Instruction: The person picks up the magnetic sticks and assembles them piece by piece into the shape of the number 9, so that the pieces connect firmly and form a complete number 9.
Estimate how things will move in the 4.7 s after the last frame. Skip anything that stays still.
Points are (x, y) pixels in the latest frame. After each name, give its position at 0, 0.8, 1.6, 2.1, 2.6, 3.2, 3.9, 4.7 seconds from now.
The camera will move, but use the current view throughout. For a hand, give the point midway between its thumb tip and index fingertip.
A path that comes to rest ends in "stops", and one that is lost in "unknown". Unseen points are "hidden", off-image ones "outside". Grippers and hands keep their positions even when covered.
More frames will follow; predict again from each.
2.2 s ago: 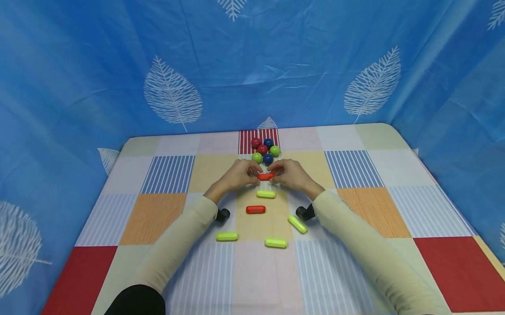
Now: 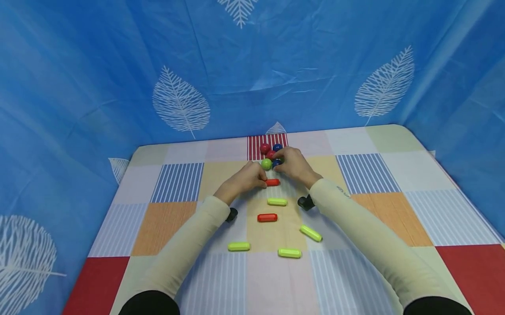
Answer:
blue magnetic ball: (277, 163) (281, 168) (285, 179) stops
left hand: (269, 185) (269, 185) (269, 186) (269, 182) (270, 181) (270, 180) (271, 155) (262, 164)
right hand: (276, 164) (279, 168) (284, 179) stops

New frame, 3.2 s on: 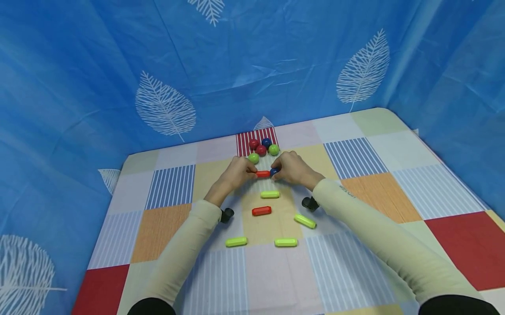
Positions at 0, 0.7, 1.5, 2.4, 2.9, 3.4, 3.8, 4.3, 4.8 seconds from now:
green magnetic ball: (253, 158) (255, 159) (248, 161) (237, 178) (248, 177) (248, 177) (249, 169) stops
left hand: (259, 174) (259, 150) (251, 160) (240, 176) (252, 175) (251, 175) (252, 167) stops

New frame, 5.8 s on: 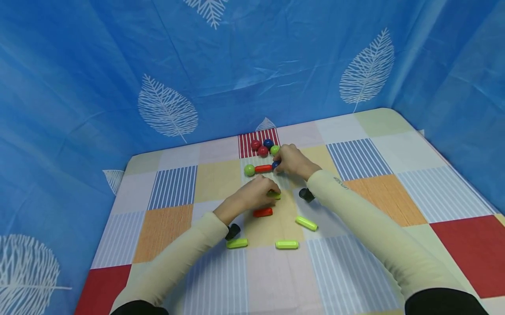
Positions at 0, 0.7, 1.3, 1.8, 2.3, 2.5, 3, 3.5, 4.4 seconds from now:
lime green magnetic stick: (274, 196) (264, 194) (241, 186) (244, 184) (248, 181) stops
left hand: (280, 198) (268, 194) (243, 192) (247, 182) (251, 179) (252, 179) (253, 178) (250, 165) (251, 167)

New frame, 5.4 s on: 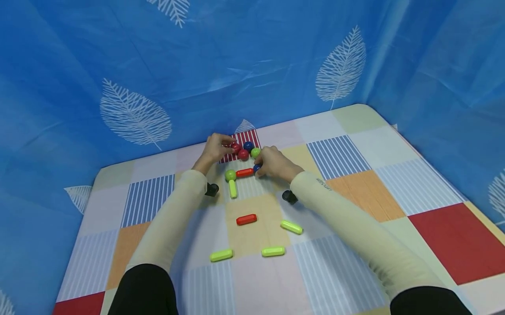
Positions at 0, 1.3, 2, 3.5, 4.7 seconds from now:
red magnetic ball: (236, 148) (192, 175) (216, 203) (231, 203) (234, 202)
left hand: (236, 145) (191, 172) (218, 202) (233, 202) (233, 193)
right hand: (256, 170) (256, 171) (256, 172) (239, 163) (254, 172)

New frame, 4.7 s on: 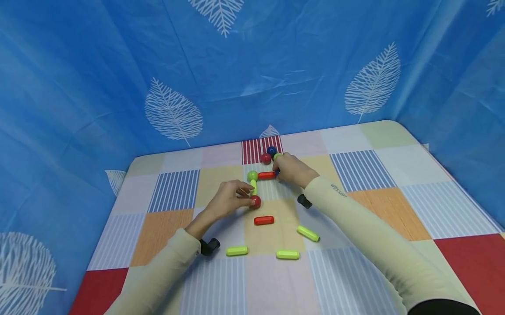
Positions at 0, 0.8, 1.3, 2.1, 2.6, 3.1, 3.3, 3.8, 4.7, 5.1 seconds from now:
red magnetic stick: (264, 220) (264, 220) (264, 220) (264, 220) (264, 220) (264, 220) (264, 220) (263, 220) (276, 208) (278, 198)
left hand: (256, 194) (255, 173) stops
right hand: (277, 176) (277, 176) (278, 176) (278, 176) (278, 176) (274, 173) (265, 193) (261, 224) (276, 210) (278, 199)

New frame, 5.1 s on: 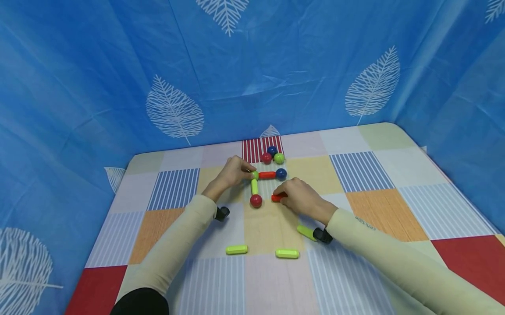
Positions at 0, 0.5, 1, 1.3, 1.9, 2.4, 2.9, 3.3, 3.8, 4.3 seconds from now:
red magnetic stick: (279, 198) (267, 199) (266, 201) (267, 201) stops
lime green magnetic stick: (307, 233) (307, 233) (307, 233) (307, 233) (307, 233) (307, 233) (307, 233) (307, 233) (308, 233) (316, 218)
right hand: (278, 198) (267, 199) (267, 201) (269, 200) (269, 201) (268, 201) (279, 197) (301, 219) (310, 235) (317, 218)

